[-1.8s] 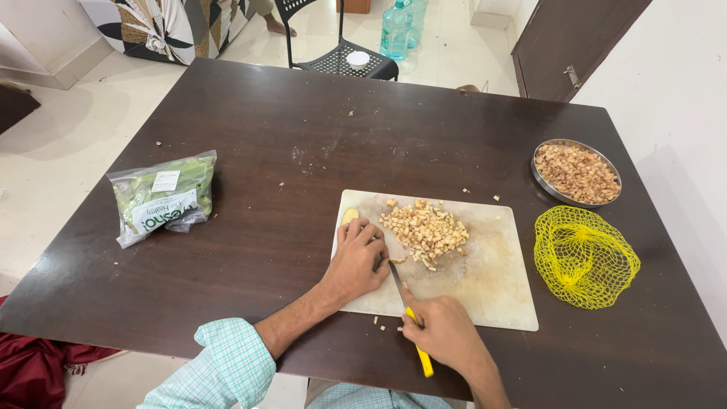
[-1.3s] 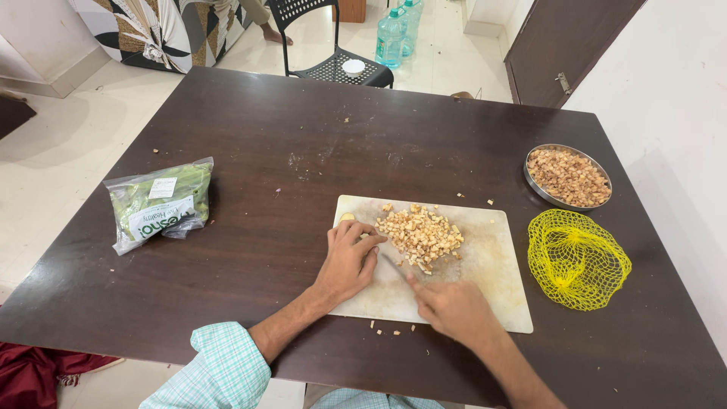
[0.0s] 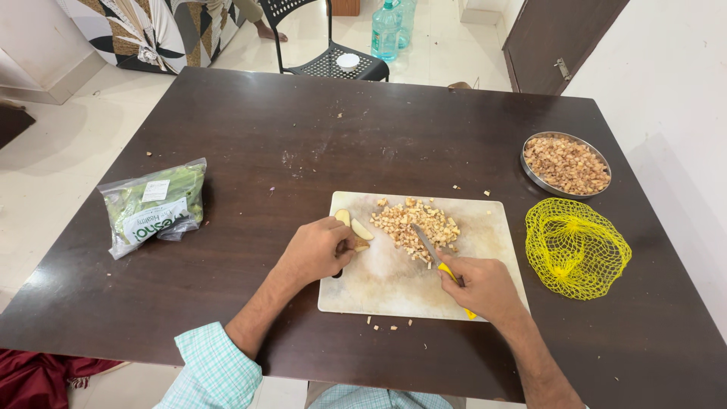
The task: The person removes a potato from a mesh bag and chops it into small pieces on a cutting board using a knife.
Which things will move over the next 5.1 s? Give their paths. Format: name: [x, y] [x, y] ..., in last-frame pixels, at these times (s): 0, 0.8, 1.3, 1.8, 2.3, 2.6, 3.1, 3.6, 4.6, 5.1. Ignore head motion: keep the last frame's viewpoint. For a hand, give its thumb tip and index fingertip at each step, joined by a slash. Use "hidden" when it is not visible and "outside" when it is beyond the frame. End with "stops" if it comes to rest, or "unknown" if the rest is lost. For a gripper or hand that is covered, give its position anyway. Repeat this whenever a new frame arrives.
yellow-handled knife: [442, 265] [441, 266] [436, 267] [427, 268] [413, 278] [400, 284] [398, 282] [401, 281] [445, 337] [414, 290]
long potato slice: [358, 243] [357, 247] [378, 264] [382, 260] stops
left hand: [350, 253]/[346, 246] [350, 257]/[344, 252] [364, 266]/[368, 261] [373, 266]/[382, 246] [375, 263]/[377, 230] [381, 274]/[374, 219] [382, 275]/[374, 217] [383, 276]/[377, 216] [380, 274]/[380, 220] [390, 274]/[383, 217]
right hand: [441, 275]/[437, 251] [439, 276]/[434, 251] [438, 279]/[434, 254] [430, 284]/[424, 256] [414, 293]/[408, 265] [400, 295]/[396, 267] [400, 292]/[395, 264] [405, 297]/[399, 265] [451, 356]/[429, 317] [413, 301]/[406, 270]

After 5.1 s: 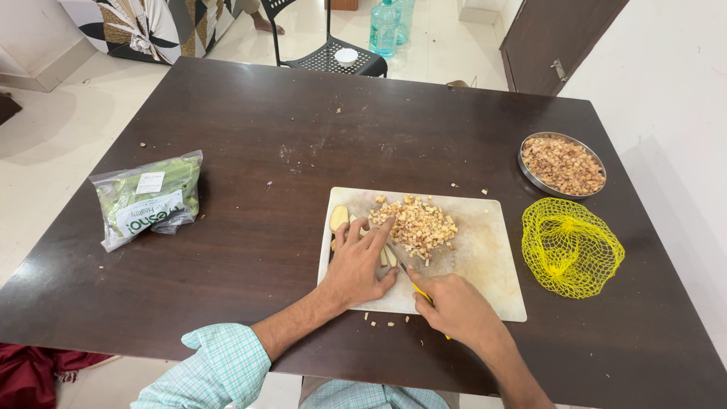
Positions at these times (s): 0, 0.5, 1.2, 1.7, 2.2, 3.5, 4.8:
yellow-handled knife: [417, 289] [412, 290] [449, 329] [447, 290] [429, 306] [416, 311] [408, 325]
left hand: [394, 272]/[389, 215] [394, 274]/[394, 217] [383, 269]/[393, 225] [391, 265]/[397, 256] [391, 268]/[393, 259] [382, 266]/[394, 245] [382, 264]/[396, 236]
right hand: [416, 299]/[409, 268] [409, 297]/[405, 268] [454, 347]/[436, 315] [448, 303]/[445, 274] [429, 319]/[426, 290] [414, 321]/[410, 294] [408, 339]/[406, 306]

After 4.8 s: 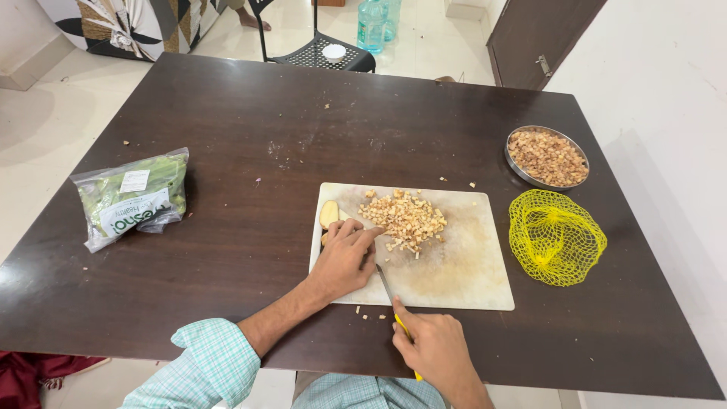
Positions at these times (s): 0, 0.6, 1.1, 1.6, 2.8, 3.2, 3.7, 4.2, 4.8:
yellow-handled knife: [398, 317] [400, 320] [419, 282] [416, 290] [404, 296] [404, 300] [399, 304] [398, 302] [398, 290]
left hand: [370, 258]/[383, 229] [374, 258]/[384, 227] [370, 260]/[379, 231] [361, 255]/[374, 223] [366, 270]/[376, 260] [363, 271]/[374, 262] [363, 270]/[374, 259] stops
right hand: [398, 331]/[395, 299] [396, 333]/[397, 303] [417, 294]/[412, 268] [413, 303]/[408, 279] [405, 305]/[399, 280] [402, 309]/[398, 285] [399, 316]/[393, 288] [397, 313]/[394, 287] [398, 298]/[395, 272]

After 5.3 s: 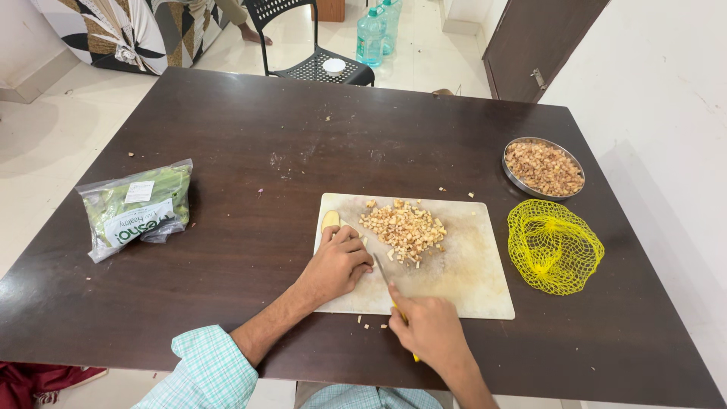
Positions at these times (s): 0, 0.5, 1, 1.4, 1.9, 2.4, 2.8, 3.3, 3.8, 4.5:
yellow-handled knife: [394, 303] [391, 309] [389, 304] [398, 325] [420, 281] [433, 278] [410, 287] [410, 292] [402, 295] [394, 289]
long potato slice: [368, 265] [365, 262] [365, 262] [365, 260] [357, 250] [362, 249] [364, 265] [373, 260] stops
left hand: [370, 270]/[368, 263] [364, 268]/[365, 263] [365, 267]/[364, 260] [363, 264]/[363, 258] [356, 266]/[356, 254] [350, 265]/[352, 255] [357, 279]/[352, 274] [359, 274]/[373, 262] stops
right hand: [395, 312]/[390, 284] [392, 315]/[388, 287] [388, 311]/[384, 285] [397, 337]/[392, 308] [427, 293]/[421, 273] [437, 288]/[440, 283] [413, 299]/[417, 292] [410, 303]/[407, 278] [403, 301]/[397, 277] [394, 299]/[388, 277]

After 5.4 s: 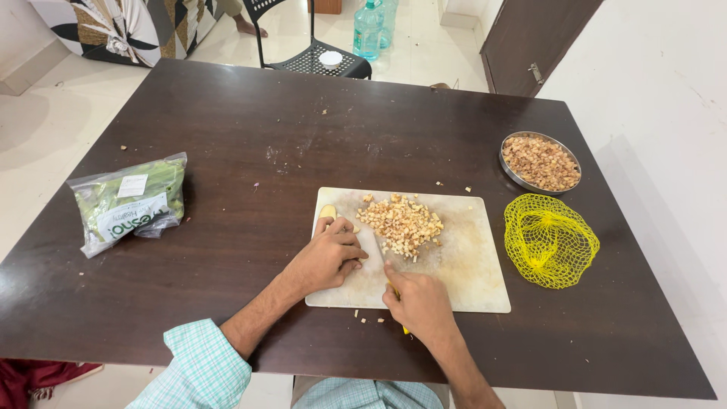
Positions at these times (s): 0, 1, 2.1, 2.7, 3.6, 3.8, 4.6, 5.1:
yellow-handled knife: [391, 284] [386, 285] [390, 302] [395, 307] [382, 302] [403, 279] [432, 268] [430, 272]
left hand: [357, 269]/[364, 259] [360, 263]/[361, 256] [359, 261]/[358, 255] [357, 260]/[356, 254] [352, 254]/[362, 244] [344, 249]/[355, 232] [332, 218]/[339, 208] [321, 234]/[337, 198]
right hand: [389, 289]/[383, 265] [385, 289]/[382, 265] [389, 312]/[387, 284] [394, 323]/[388, 294] [383, 316]/[377, 292] [401, 290]/[401, 274] [437, 281]/[442, 275] [435, 283]/[439, 276]

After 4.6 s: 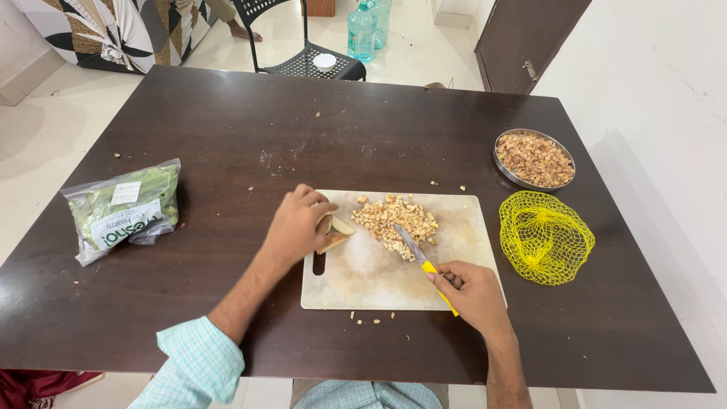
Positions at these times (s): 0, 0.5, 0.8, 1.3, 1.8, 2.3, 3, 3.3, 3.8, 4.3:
yellow-handled knife: [427, 266] [426, 269] [424, 271] [421, 272] [420, 272] [414, 273] [401, 273] [388, 268] [393, 283] [389, 270]
thick potato wedge: [324, 223] [321, 218] [316, 205] [307, 202] [299, 199] stops
thin pale potato wedge: [342, 226] [342, 226] [342, 226] [343, 221] [355, 234] [369, 248] stops
left hand: [327, 218]/[333, 208] [316, 234]/[331, 198] [316, 222]/[333, 190] [334, 221]/[336, 217] [347, 231]/[357, 227] [354, 252]/[353, 245] [361, 256]/[359, 241] stops
right hand: [433, 278]/[438, 272] [430, 281]/[434, 274] [428, 283]/[432, 274] [426, 284]/[430, 277] [426, 283]/[430, 275] [421, 286]/[422, 277] [402, 288]/[401, 261] [390, 280]/[386, 254] [408, 308]/[399, 286] [390, 282]/[385, 259]

